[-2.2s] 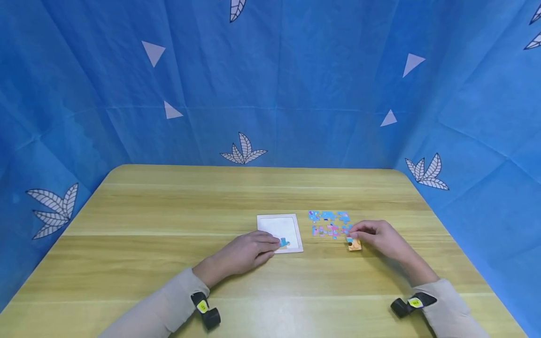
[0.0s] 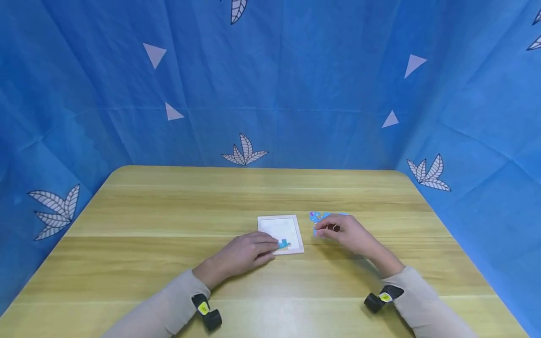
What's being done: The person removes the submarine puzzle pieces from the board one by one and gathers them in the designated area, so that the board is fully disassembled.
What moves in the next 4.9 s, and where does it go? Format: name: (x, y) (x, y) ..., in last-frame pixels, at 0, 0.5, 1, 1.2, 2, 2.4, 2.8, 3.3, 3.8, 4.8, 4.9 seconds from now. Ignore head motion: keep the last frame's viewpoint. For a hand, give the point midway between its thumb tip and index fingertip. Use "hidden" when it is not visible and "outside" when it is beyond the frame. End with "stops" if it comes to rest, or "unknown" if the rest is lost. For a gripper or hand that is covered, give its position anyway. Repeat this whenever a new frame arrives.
blue edge puzzle piece with a sandy strip: (283, 244) (283, 244) (283, 244) (283, 244) (279, 245) (279, 244) (279, 245) (279, 244) (280, 244) (300, 239) (304, 238)
right hand: (318, 231) (297, 237) (284, 243) (283, 244) (282, 243) (281, 243) (281, 243) (282, 242) (283, 241) (303, 235) (307, 235)

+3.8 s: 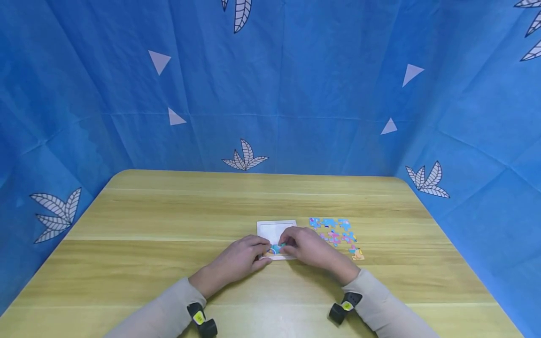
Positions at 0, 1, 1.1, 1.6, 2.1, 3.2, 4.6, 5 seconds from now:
blue edge puzzle piece with a sandy strip: (280, 248) (300, 244) (304, 242) (324, 243) (335, 246) (339, 254) hidden hidden
right hand: (282, 246) (303, 240) (307, 239) (328, 237) (338, 240) (339, 246) (292, 241) (277, 241)

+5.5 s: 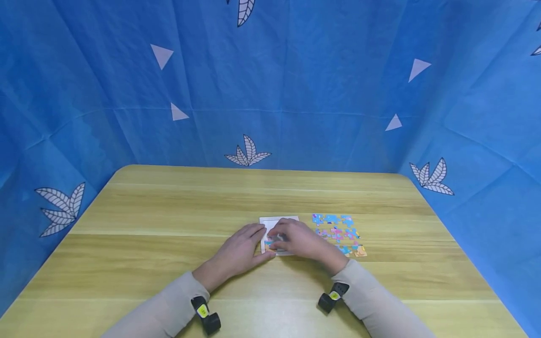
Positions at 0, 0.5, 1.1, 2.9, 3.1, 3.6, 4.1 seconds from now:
blue and orange corner puzzle piece: (270, 246) (272, 246) (273, 245) (320, 244) (323, 246) (324, 249) hidden
right hand: (271, 240) (272, 241) (274, 235) (321, 234) (323, 235) (322, 239) unknown

